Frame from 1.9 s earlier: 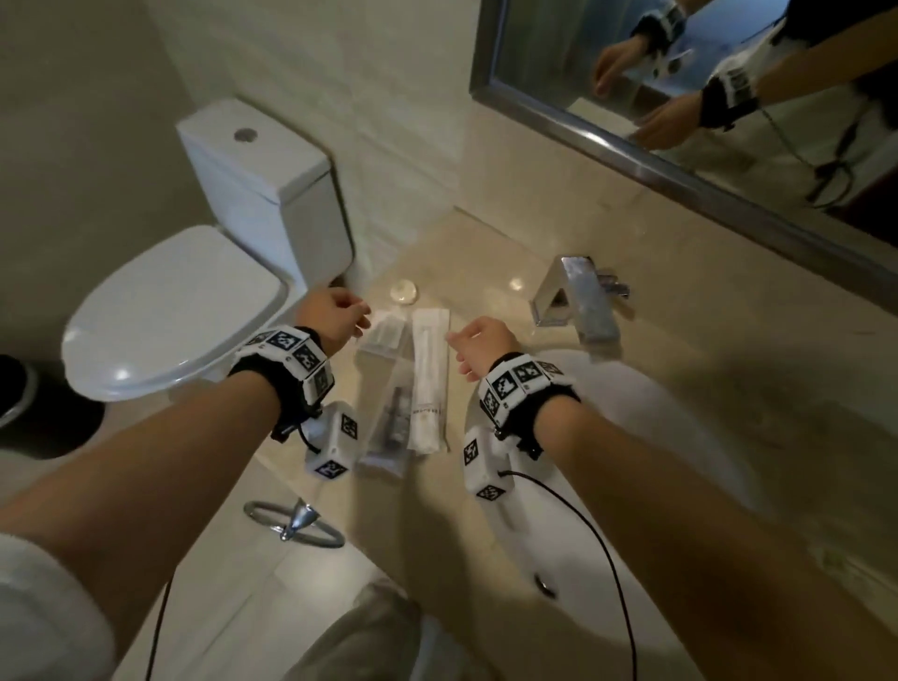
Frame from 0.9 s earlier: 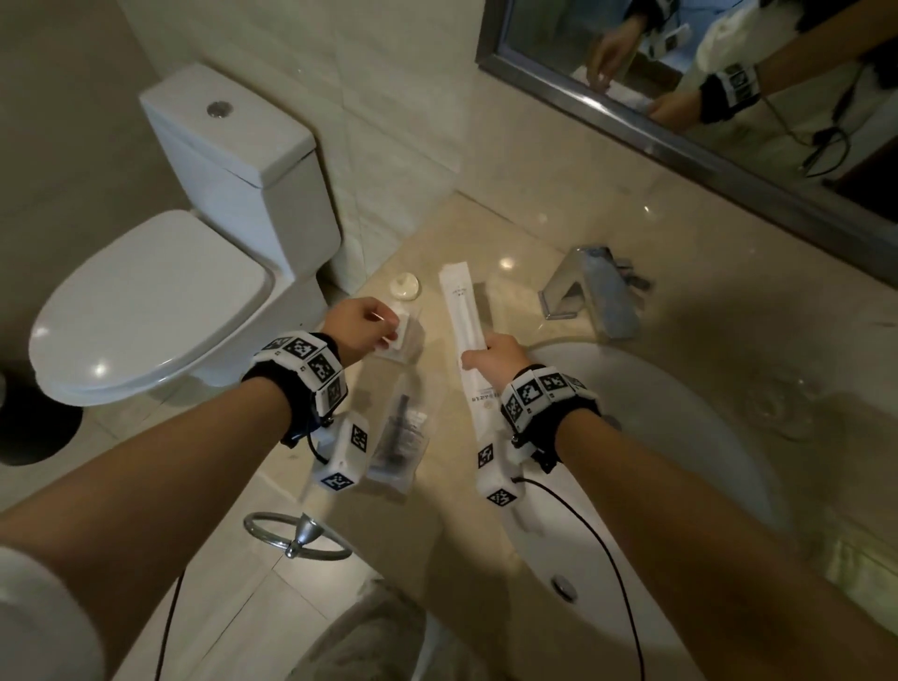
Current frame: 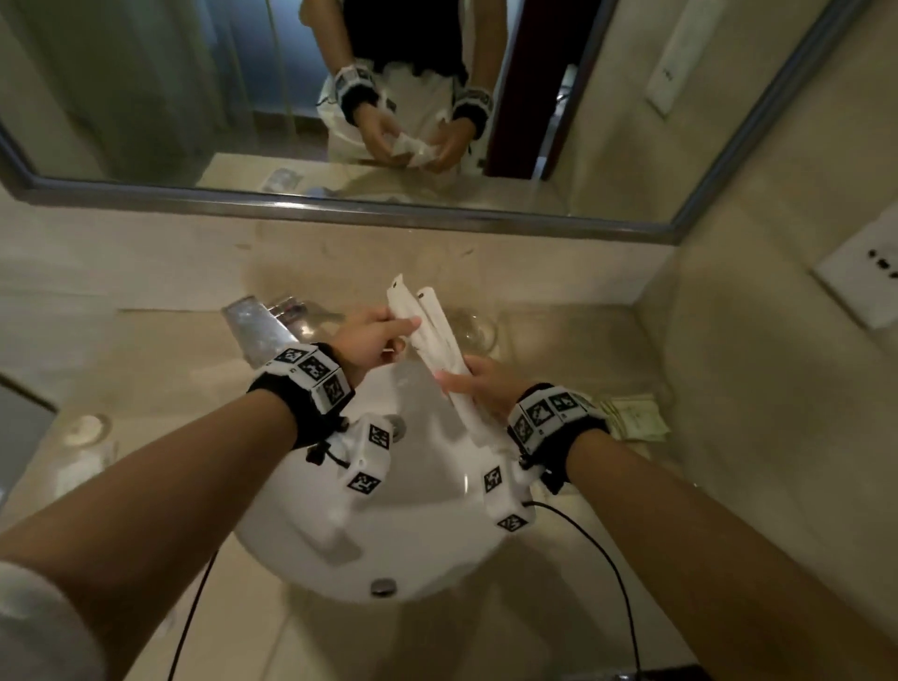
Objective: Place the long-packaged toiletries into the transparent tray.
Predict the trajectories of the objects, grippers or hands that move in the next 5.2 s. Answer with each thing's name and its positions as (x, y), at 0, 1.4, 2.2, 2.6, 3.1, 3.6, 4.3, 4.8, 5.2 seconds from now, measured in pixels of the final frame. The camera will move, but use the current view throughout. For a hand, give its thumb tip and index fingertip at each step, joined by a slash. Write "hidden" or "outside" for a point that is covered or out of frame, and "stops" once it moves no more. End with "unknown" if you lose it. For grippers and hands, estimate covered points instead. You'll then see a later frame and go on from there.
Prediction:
long white toiletry packet: (432, 354) (597, 364) (623, 390) (639, 443) (653, 466) (658, 475) stops
long white toiletry packet: (452, 358) (651, 395) (697, 398) (680, 416) (675, 446) (664, 435) (608, 443) (596, 416) (605, 421)
left hand: (420, 322)/(416, 324) (537, 339)/(544, 328) (545, 377)/(538, 378) (560, 440)/(553, 434) (567, 462)/(559, 457) (588, 432)/(577, 413) (557, 405)/(552, 401) (544, 378)/(534, 386) (542, 408)/(555, 395)
right hand: (426, 376)/(433, 379) (609, 395)/(620, 392) (672, 395)/(669, 396) (682, 435)/(689, 436) (681, 460)/(681, 455) (654, 450)/(654, 461) (610, 458)/(614, 469) (647, 421)/(645, 453) (656, 444)/(642, 424)

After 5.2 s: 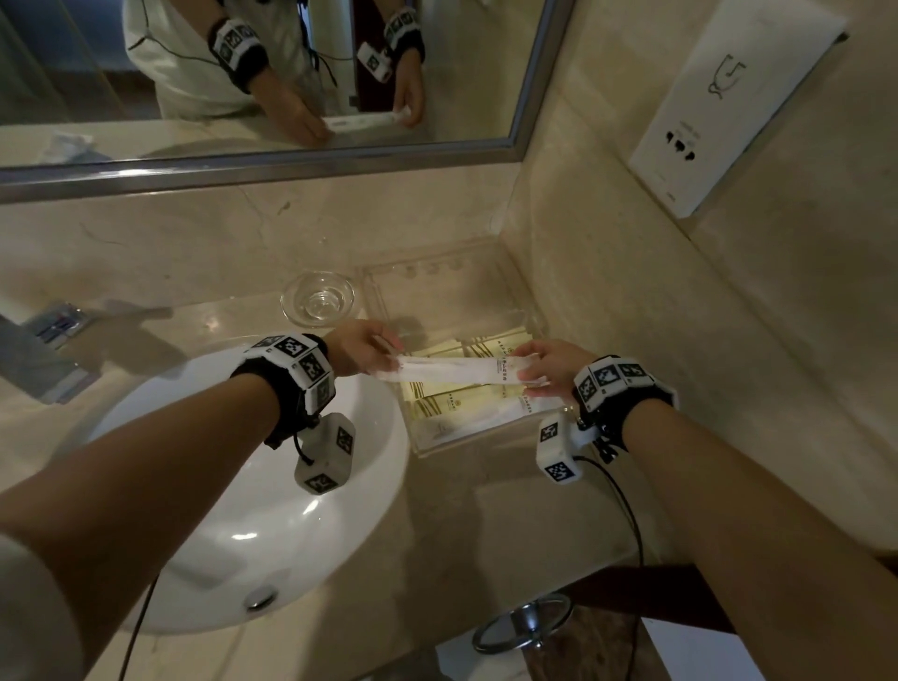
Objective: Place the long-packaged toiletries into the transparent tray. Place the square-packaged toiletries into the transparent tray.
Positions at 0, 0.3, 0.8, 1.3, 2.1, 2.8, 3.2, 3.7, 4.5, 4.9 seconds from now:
long white toiletry packet: (457, 369) (476, 377) (489, 413) (465, 425) stops
small square packet with red strip: hidden hidden hidden hidden outside outside outside outside (223, 329) (408, 335)
left hand: (392, 369)/(400, 353) (418, 378)/(423, 371) (438, 408)/(446, 405) (394, 354)/(408, 356) outside outside outside outside (202, 322)/(196, 321) (372, 335)/(370, 328)
right hand: (518, 379)/(507, 361) (537, 363)/(535, 356) (546, 392)/(542, 392) (501, 335)/(504, 358) outside outside outside outside (288, 331)/(281, 329) (443, 337)/(441, 342)

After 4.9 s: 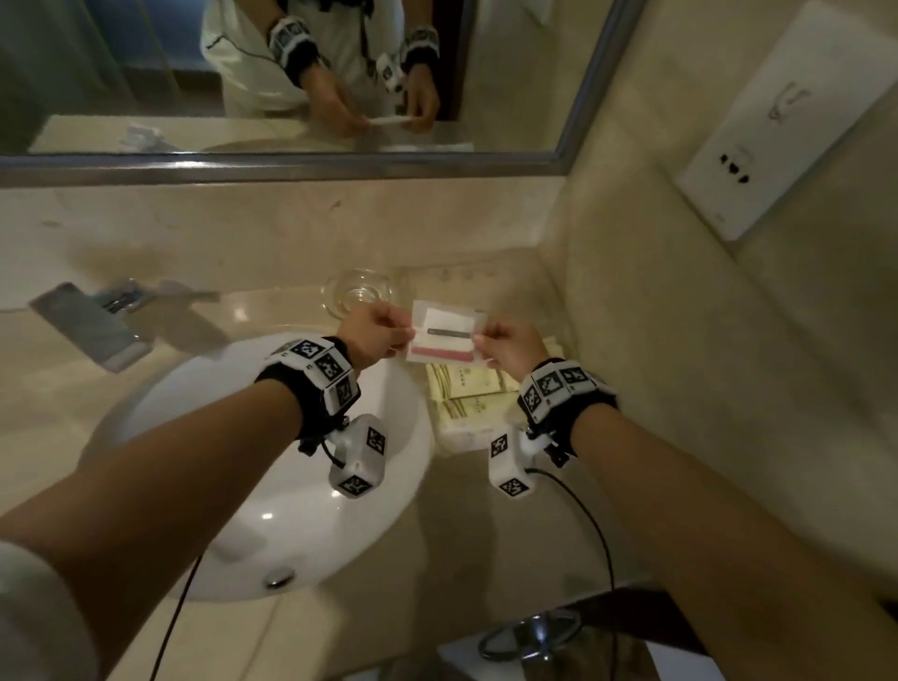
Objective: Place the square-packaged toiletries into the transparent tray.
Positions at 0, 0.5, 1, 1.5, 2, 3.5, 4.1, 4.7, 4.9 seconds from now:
small square packet with red strip: (446, 334) (477, 393) (468, 410) stops
translucent razor packet: hidden hidden hidden hidden hidden outside (191, 355) (310, 349) (334, 339)
left hand: (409, 333)/(409, 326) (431, 351)/(435, 347) (415, 351)/(420, 347) (256, 323)/(263, 317) outside outside (146, 377)/(137, 369) (265, 376)/(274, 356) (278, 326)/(275, 295)
right hand: (477, 341)/(476, 346) (503, 394)/(501, 398) (496, 393)/(505, 405) (341, 285)/(360, 313) outside outside (197, 322)/(220, 335) (319, 340)/(323, 343) (348, 335)/(350, 339)

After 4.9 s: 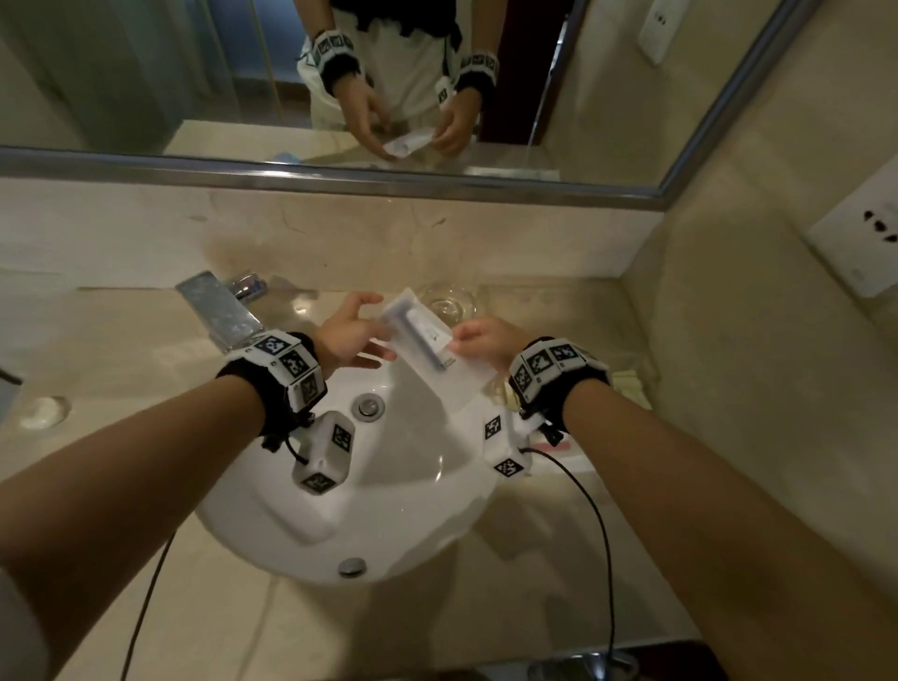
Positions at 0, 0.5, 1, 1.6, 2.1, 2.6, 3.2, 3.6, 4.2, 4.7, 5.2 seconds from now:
translucent razor packet: (434, 348) (477, 360) (528, 369) (617, 388) (645, 411) (627, 425) (620, 424) (619, 425) (610, 424) stops
left hand: (389, 331)/(388, 302) (450, 331)/(450, 325) (508, 337)/(509, 328) (527, 386)/(540, 379) (545, 397)/(556, 393) (532, 387)/(534, 390) (537, 401)/(540, 402) (534, 402)/(536, 403) (524, 392)/(526, 392) (522, 388)/(524, 390) (541, 384)/(541, 385)
right hand: (449, 347)/(447, 350) (481, 363)/(475, 362) (528, 369)/(527, 362) (627, 384)/(628, 383) (670, 411)/(668, 416) (653, 427)/(654, 432) (645, 426)/(637, 415) (639, 417)/(629, 413) (582, 407)/(569, 402) (572, 404)/(561, 390) (619, 391)/(601, 381)

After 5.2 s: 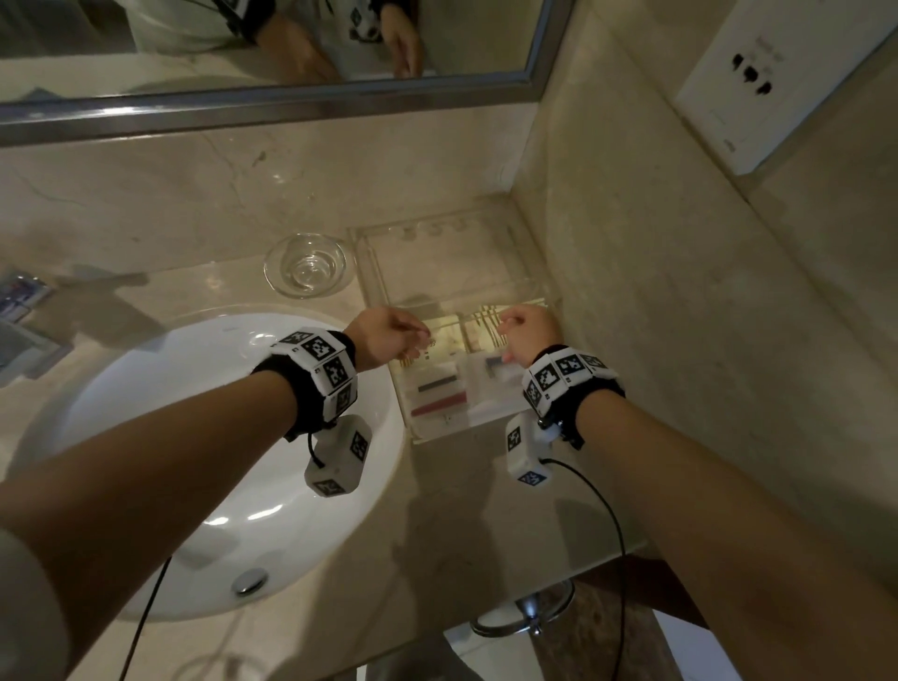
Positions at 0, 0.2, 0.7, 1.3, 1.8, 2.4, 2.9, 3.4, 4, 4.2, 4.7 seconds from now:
translucent razor packet: (491, 375) (491, 375) (499, 365) (514, 365) (510, 366) (514, 365) (512, 367) (505, 368) (499, 367) (501, 369) (510, 371)
stack of yellow square sachets: (495, 324) (495, 324) (519, 317) (526, 320) (520, 321) stops
left hand: (420, 338)/(425, 338) (464, 348)/(472, 342) (493, 345)/(491, 357) (498, 349)/(497, 328) (486, 351)/(491, 337) (489, 340)/(493, 328) (490, 345)/(488, 331) (486, 349)/(497, 351) (471, 351)/(472, 340) (479, 364)/(481, 345) (470, 359)/(485, 355)
right hand: (513, 326)/(496, 318) (532, 328)/(520, 315) (518, 358)/(493, 326) (542, 347)/(533, 347) (536, 361)/(520, 355) (554, 335)/(542, 328) (547, 339)/(529, 315) (516, 353)/(503, 320) (518, 379)/(527, 357) stops

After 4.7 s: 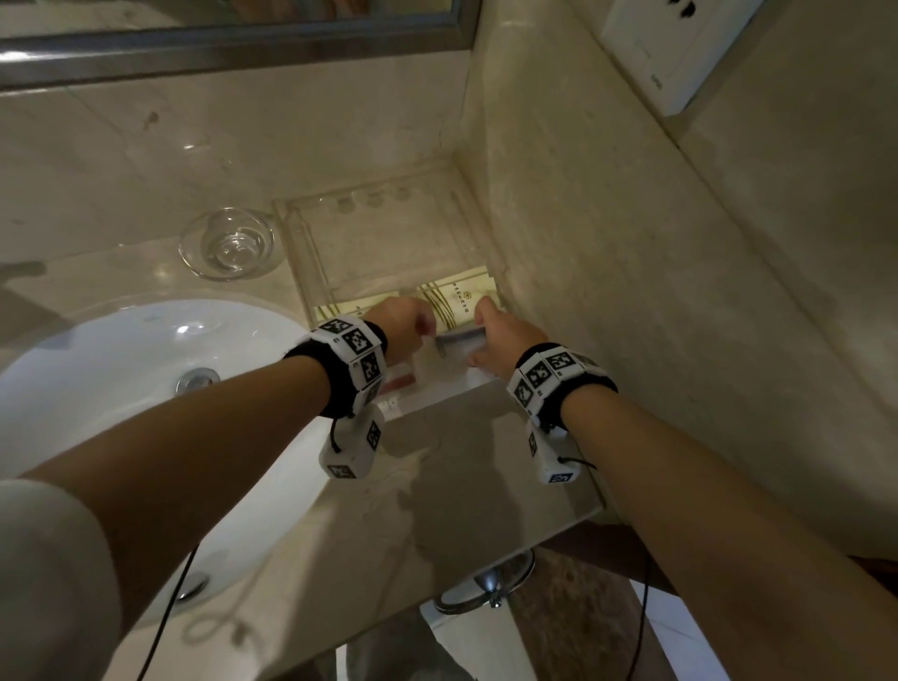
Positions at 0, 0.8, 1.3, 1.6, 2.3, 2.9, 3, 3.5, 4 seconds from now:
translucent razor packet: (453, 347) (448, 345) (443, 343) (449, 344) (429, 356) stops
stack of yellow square sachets: (356, 307) (356, 307) (356, 307) (356, 307) (394, 312) (353, 323) (355, 323) (365, 323) (365, 320)
left hand: (413, 336)/(430, 331) (415, 332)/(432, 330) (422, 320)/(426, 307) (424, 320)/(432, 308) (385, 307)/(398, 305) (322, 320)/(337, 323) (324, 322)/(339, 325) (336, 320)/(347, 318) (379, 347)/(381, 317)
right hand: (470, 356)/(478, 326) (462, 335)/(456, 329) (466, 318)/(461, 314) (472, 319)/(462, 297) (437, 314)/(424, 308) (412, 326)/(396, 315) (412, 328)/(399, 315) (428, 312)/(429, 296) (446, 334)/(426, 322)

